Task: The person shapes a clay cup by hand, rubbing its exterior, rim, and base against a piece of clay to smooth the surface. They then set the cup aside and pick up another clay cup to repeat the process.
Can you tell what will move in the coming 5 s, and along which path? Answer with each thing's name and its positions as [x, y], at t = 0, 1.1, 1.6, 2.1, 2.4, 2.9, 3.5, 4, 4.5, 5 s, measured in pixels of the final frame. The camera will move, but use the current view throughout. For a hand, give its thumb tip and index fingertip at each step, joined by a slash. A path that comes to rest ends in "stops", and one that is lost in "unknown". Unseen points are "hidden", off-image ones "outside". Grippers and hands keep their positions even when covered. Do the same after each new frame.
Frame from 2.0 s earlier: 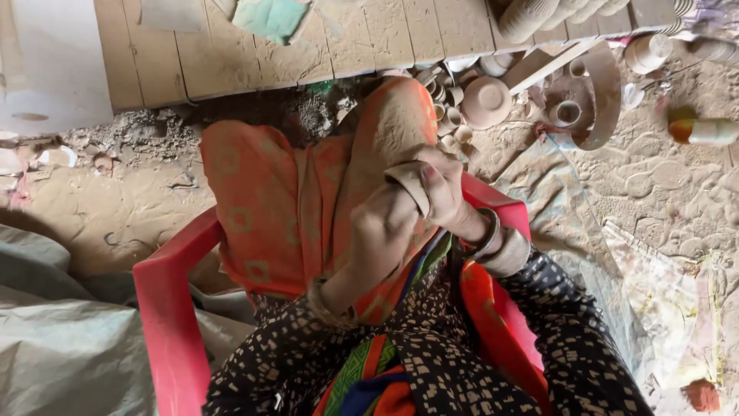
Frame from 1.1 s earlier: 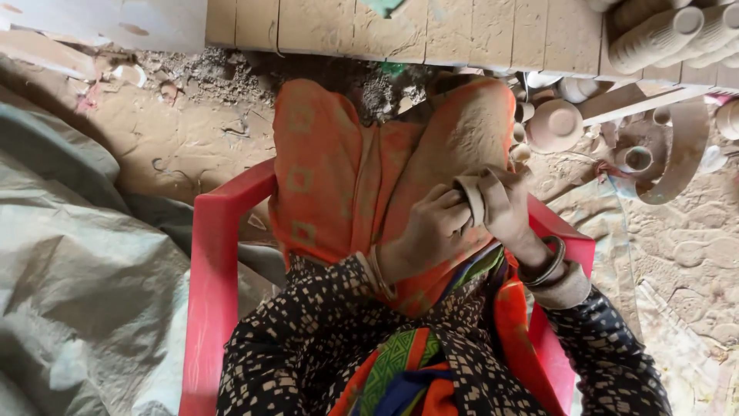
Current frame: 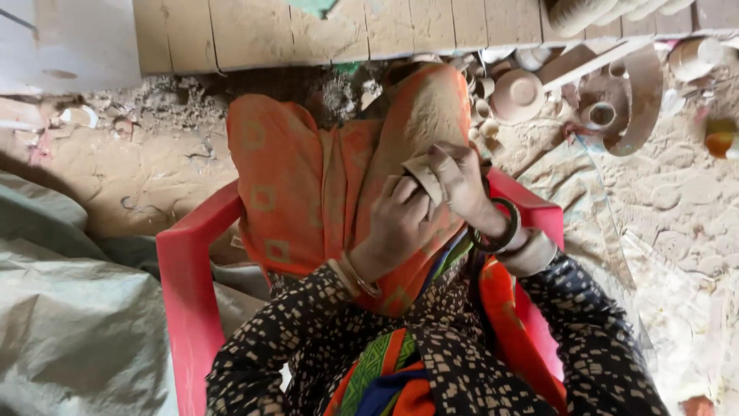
small ribbed clay cup: [427, 177] [434, 172] [423, 177] [420, 185] [453, 180] [437, 186] [460, 168] [448, 178] [449, 176] [443, 183]
clay-colored smoothing piece: [413, 181] [421, 181] [405, 182] [414, 173] [417, 248] [426, 199] [410, 222] [424, 174] [431, 199] [437, 182]
left hand: [437, 203]/[431, 197] [442, 203]/[442, 196] [438, 196]/[441, 194] [433, 200]/[432, 188] [448, 212]/[448, 206] [438, 202]/[441, 195] [435, 179]/[439, 175] [424, 196]/[433, 177] [448, 208]/[453, 196] [449, 195]/[454, 183]
right hand: [436, 155]/[419, 158] [444, 151]/[425, 153] [438, 153]/[415, 166] [439, 165]/[424, 171] [463, 168]/[437, 166] [430, 165]/[425, 167] [457, 162]/[454, 148] [445, 175]/[440, 152] [465, 160]/[432, 163] [438, 173]/[431, 163]

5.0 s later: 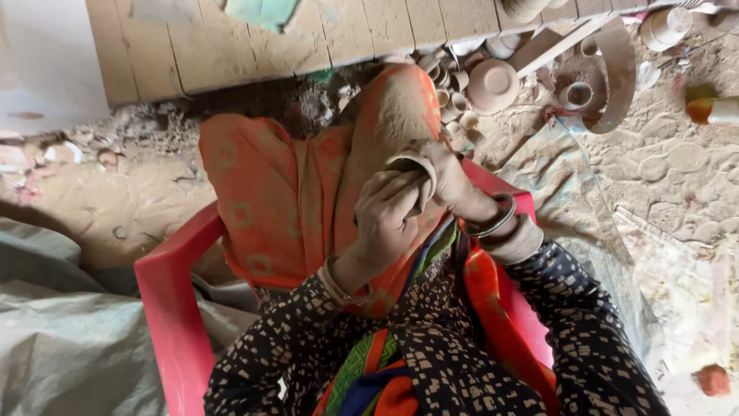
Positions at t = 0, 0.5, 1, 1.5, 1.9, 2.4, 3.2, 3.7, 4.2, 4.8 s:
small ribbed clay cup: [412, 176] [410, 152] [402, 128] [383, 164] [378, 183] [381, 167] [388, 163] [384, 169] [376, 166] [391, 162]
clay-colored smoothing piece: [402, 176] [293, 170] [325, 174] [372, 225] [343, 211] [346, 201] [368, 150] [367, 160] [341, 206] [363, 162]
left hand: [415, 187]/[418, 174] [296, 163]/[295, 140] [303, 159]/[309, 151] [334, 171]/[355, 166] [312, 181]/[335, 154] [314, 181]/[336, 161] [390, 187]/[384, 158] [376, 178]/[366, 156] [321, 180]/[340, 150] [383, 193]/[374, 160]
right hand: [406, 166]/[397, 157] [426, 129]/[410, 124] [414, 159]/[406, 137] [373, 199]/[394, 136] [385, 210]/[389, 159] [397, 187]/[388, 173] [395, 182]/[385, 176] [391, 187]/[380, 176] [388, 193]/[377, 180] [397, 177]/[388, 173]

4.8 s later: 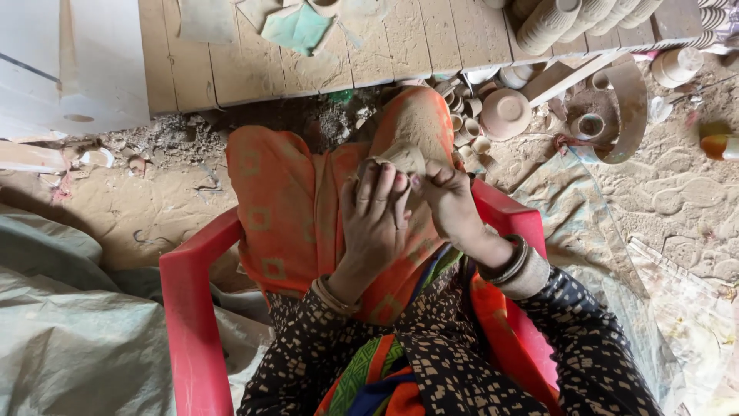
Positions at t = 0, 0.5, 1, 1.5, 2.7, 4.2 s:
small ribbed clay cup: [405, 165] [401, 164] [391, 172] [396, 176] [391, 177] [387, 188]
clay-colored smoothing piece: [379, 164] [380, 161] [365, 199] [374, 149] [345, 167] [363, 219]
left hand: [397, 195]/[390, 162] [394, 175]/[388, 148] [345, 180]/[364, 148] [387, 185]/[384, 157] [349, 190]/[351, 157] [352, 183]/[371, 179]
right hand: [410, 181]/[402, 176] [411, 179]/[408, 181] [398, 198]/[393, 178] [397, 200]/[392, 190] [402, 205]/[396, 191] [398, 214]/[388, 196]

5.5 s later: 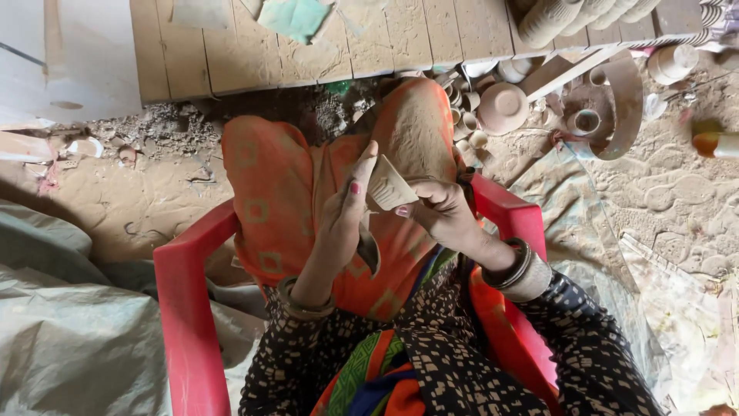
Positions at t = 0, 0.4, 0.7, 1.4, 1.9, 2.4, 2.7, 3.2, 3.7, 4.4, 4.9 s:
small ribbed clay cup: [390, 185] [403, 177] [390, 191] [399, 178] [391, 190] [401, 178] [386, 197] [401, 177] [390, 186] [409, 173] [404, 172]
clay-colored smoothing piece: [367, 220] [364, 173] [363, 184] [355, 181] [362, 155] [371, 173] [357, 176] [339, 193] [364, 207] [379, 167] [384, 166]
left hand: [351, 179]/[371, 152] [390, 202]/[379, 164] [346, 165]/[364, 146] [339, 184]/[356, 161] [362, 175]/[364, 138] [380, 193]/[370, 154] [332, 161]/[359, 149] [297, 174]/[332, 154] [335, 189]/[361, 155] [410, 212]/[397, 173] [391, 183]/[386, 149]
right hand: [400, 213]/[395, 196] [407, 206]/[399, 195] [400, 217]/[394, 204] [411, 203]/[408, 187] [394, 213]/[387, 205] [403, 209]/[389, 197] [401, 219]/[396, 206] [430, 181]/[408, 164] [411, 207]/[402, 184] [414, 196]/[408, 179] [411, 194]/[405, 188]

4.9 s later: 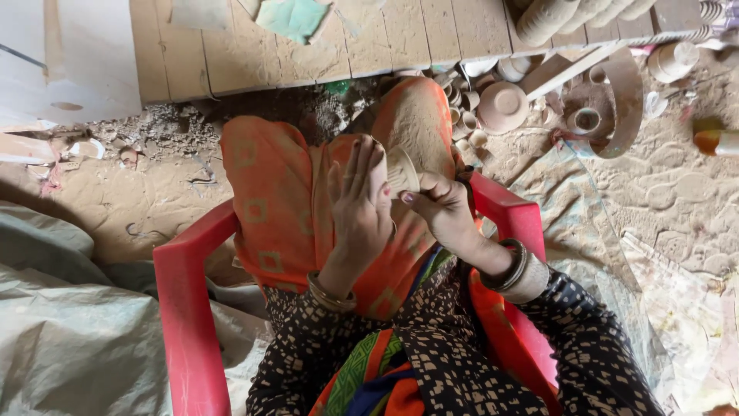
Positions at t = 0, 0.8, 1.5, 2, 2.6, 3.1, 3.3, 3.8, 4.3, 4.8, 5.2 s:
small ribbed clay cup: [400, 173] [398, 178] [413, 198] [414, 184] [409, 203] [406, 185] [411, 170] [398, 190] [411, 182] [418, 169] [409, 178]
clay-colored smoothing piece: [379, 168] [341, 178] [404, 176] [404, 170] [389, 194] [380, 165] [391, 159] [378, 198] [364, 197] [362, 199] [369, 204]
left hand: [387, 184]/[381, 150] [338, 203]/[342, 173] [410, 199]/[413, 163] [409, 207]/[409, 177] [388, 187]/[394, 157] [385, 177]/[398, 154] [406, 202]/[403, 167] [372, 180]/[382, 155] [344, 188]/[366, 164] [343, 202]/[362, 175] [352, 205]/[376, 180]
right hand: [407, 195]/[401, 189] [420, 194]/[407, 169] [410, 215]/[405, 195] [407, 216]/[402, 195] [408, 233]/[394, 210] [409, 212]/[403, 194] [422, 194]/[408, 183] [408, 211]/[404, 200] [430, 205]/[422, 183] [449, 164]/[432, 148] [433, 189]/[413, 159]

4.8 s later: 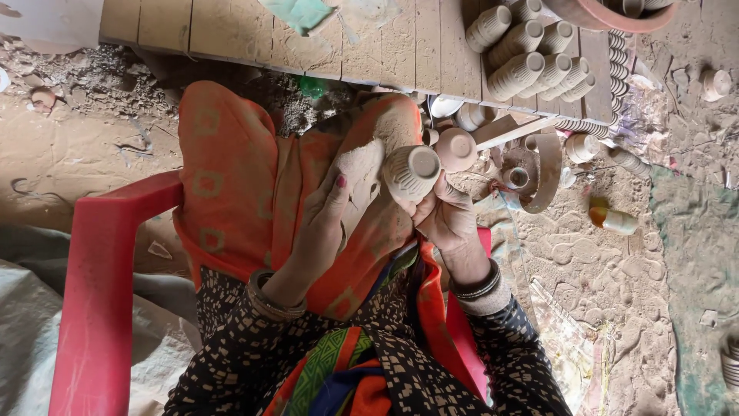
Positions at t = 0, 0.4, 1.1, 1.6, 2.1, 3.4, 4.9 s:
clay-colored smoothing piece: [359, 183] [367, 190] [371, 184] [376, 178] [381, 170] [343, 159] [343, 190]
left hand: [341, 180]/[364, 160] [352, 185]/[378, 169] [362, 195]/[388, 174] [365, 199]/[385, 170] [395, 223]/[393, 180] [335, 175]/[345, 148] [408, 215]/[410, 179]
right hand: [443, 176]/[430, 157] [429, 193]/[415, 160] [427, 195]/[419, 159] [434, 194]/[420, 158] [416, 211]/[415, 186] [425, 212]/[423, 187] [442, 189]/[431, 171]

